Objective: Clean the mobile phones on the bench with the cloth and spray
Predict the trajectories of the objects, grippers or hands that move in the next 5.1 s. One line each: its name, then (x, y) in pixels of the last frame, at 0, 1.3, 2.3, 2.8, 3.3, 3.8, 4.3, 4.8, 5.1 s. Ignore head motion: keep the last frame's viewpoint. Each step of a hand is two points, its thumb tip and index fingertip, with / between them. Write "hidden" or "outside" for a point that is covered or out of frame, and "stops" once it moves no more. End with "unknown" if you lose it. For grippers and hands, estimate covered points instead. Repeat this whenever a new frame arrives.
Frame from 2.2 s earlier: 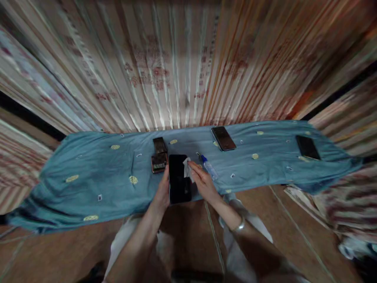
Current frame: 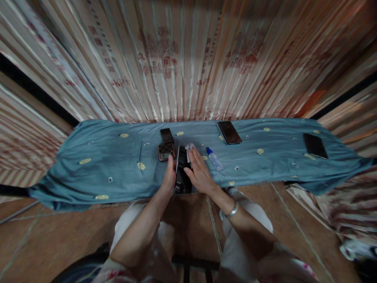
lavender smartphone with black screen: (183, 170) (170, 157) (181, 170) (182, 169) (185, 177) (184, 171) (175, 163) (169, 161) (171, 159)
small gray cleaning cloth: (190, 150) (172, 170) (187, 152) (178, 162) (186, 151) (190, 151) (183, 164) (184, 179) (186, 178)
left hand: (172, 156)/(185, 152) (160, 148)/(174, 146) (174, 158)/(186, 157) (166, 157)/(180, 154) (182, 157)/(189, 155) (182, 159)/(189, 159) (167, 153)/(178, 154) (160, 150)/(172, 148) (159, 149)/(173, 148)
right hand: (185, 168)/(189, 149) (169, 200)/(167, 176) (183, 171)/(182, 154) (176, 185)/(173, 166) (184, 169)/(181, 153) (190, 161)/(189, 149) (187, 169)/(182, 158) (189, 173)/(179, 167) (191, 167)/(179, 167)

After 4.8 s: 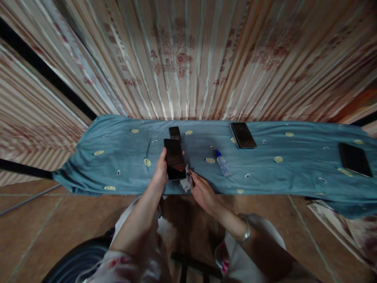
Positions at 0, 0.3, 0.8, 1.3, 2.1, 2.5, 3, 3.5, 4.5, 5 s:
lavender smartphone with black screen: (174, 160) (176, 159) (178, 157) (183, 158) (191, 159) (193, 165) (195, 166) (195, 161) (183, 153) (190, 159)
small gray cleaning cloth: (187, 181) (189, 180) (190, 179) (192, 180) (210, 161) (211, 158) (213, 153) (207, 154) (192, 167) (205, 158)
left hand: (166, 148)/(178, 147) (165, 147)/(179, 147) (175, 146)/(175, 141) unknown
right hand: (193, 175)/(183, 168) (196, 169)/(183, 167) (196, 167)/(185, 168) (194, 168)/(190, 167) (210, 154)/(210, 153) (211, 153)/(211, 152) (214, 152)/(213, 150) (205, 155)/(204, 149) (194, 171)/(191, 161) (205, 160)/(203, 152)

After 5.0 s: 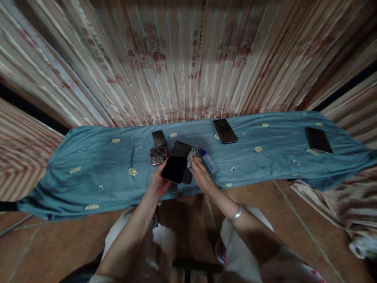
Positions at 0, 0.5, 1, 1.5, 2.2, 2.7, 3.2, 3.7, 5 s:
lavender smartphone with black screen: (177, 162) (184, 172) (182, 166) (173, 153) (163, 158) (169, 162) (186, 172) (185, 179) (188, 171)
small gray cleaning cloth: (191, 160) (198, 164) (207, 168) (196, 166) (182, 182) (187, 168) (196, 153) (179, 151) (197, 150)
left hand: (167, 162)/(172, 159) (168, 164)/(178, 166) (149, 158)/(173, 156) (146, 151)/(161, 150) (149, 154)/(169, 149) (158, 157)/(173, 152) (176, 164)/(190, 160) (179, 167)/(192, 164) (177, 161)/(197, 163)

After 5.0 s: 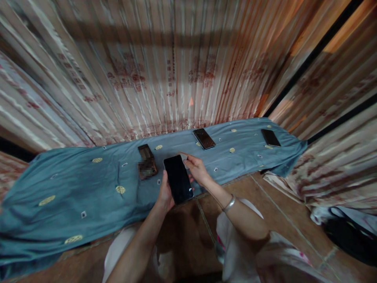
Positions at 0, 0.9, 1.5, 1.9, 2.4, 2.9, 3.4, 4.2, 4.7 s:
lavender smartphone with black screen: (178, 178) (167, 174) (159, 174) (173, 178) (178, 184) (175, 188) (165, 173) (163, 175) (171, 188)
small gray cleaning cloth: (184, 158) (179, 173) (181, 199) (178, 163) (177, 163) (169, 167) (162, 182) (166, 176) (166, 165)
left hand: (167, 171)/(185, 170) (153, 169)/(169, 165) (143, 168)/(162, 162) (158, 169)/(174, 165) (168, 173)/(175, 169) (164, 172)/(172, 166) (149, 170)/(173, 168) (150, 170)/(167, 164) (161, 172)/(168, 164)
right hand: (183, 160)/(178, 155) (176, 173)/(177, 179) (182, 194)/(184, 199) (180, 174)/(174, 164) (172, 181)/(174, 163) (169, 187)/(166, 169) (162, 208)/(158, 187) (166, 198)/(163, 177) (167, 182)/(163, 165)

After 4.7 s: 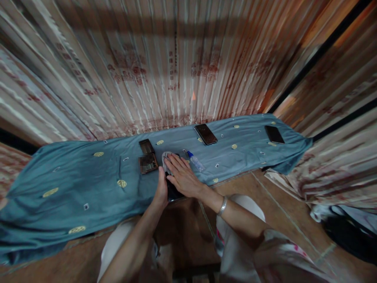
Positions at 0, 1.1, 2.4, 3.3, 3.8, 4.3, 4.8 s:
lavender smartphone with black screen: (171, 183) (170, 172) (161, 167) (165, 167) (177, 176) (177, 178) (172, 175)
small gray cleaning cloth: (167, 160) (179, 159) (176, 188) (163, 176) (174, 155) (177, 154) (178, 156)
left hand: (162, 167)/(169, 159) (158, 165)/(171, 162) (148, 159)/(164, 156) (157, 162)/(171, 162) (175, 168)/(181, 167) (174, 169)/(180, 170) (167, 168)/(177, 167)
right hand: (168, 177)/(164, 160) (176, 161)/(171, 156) (174, 176)/(170, 175) (163, 197)/(160, 173) (173, 172)/(171, 155) (177, 165)/(174, 151) (180, 160)/(176, 151)

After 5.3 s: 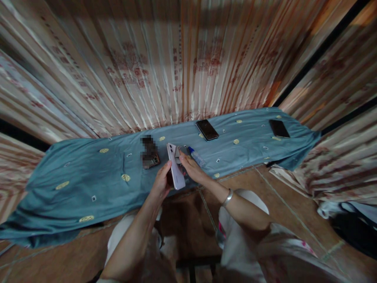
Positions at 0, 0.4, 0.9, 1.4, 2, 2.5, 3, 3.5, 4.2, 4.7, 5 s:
lavender smartphone with black screen: (176, 167) (171, 164) (180, 168) (179, 170) (171, 161) (175, 157) (183, 152) (169, 148) (164, 150) (180, 158) (186, 162)
small gray cleaning cloth: (177, 155) (176, 158) (180, 148) (182, 151) (175, 154) (178, 161) (187, 153) (178, 159) (179, 164) (183, 154) (187, 147)
left hand: (173, 160)/(178, 163) (166, 158)/(171, 158) (180, 163)/(182, 165) (180, 165)/(179, 159) (169, 156)/(169, 153) (177, 154)/(174, 151) (186, 150)/(181, 147) (169, 141)/(170, 146) (158, 145)/(168, 145) (177, 153)/(181, 152) (182, 156)/(185, 156)

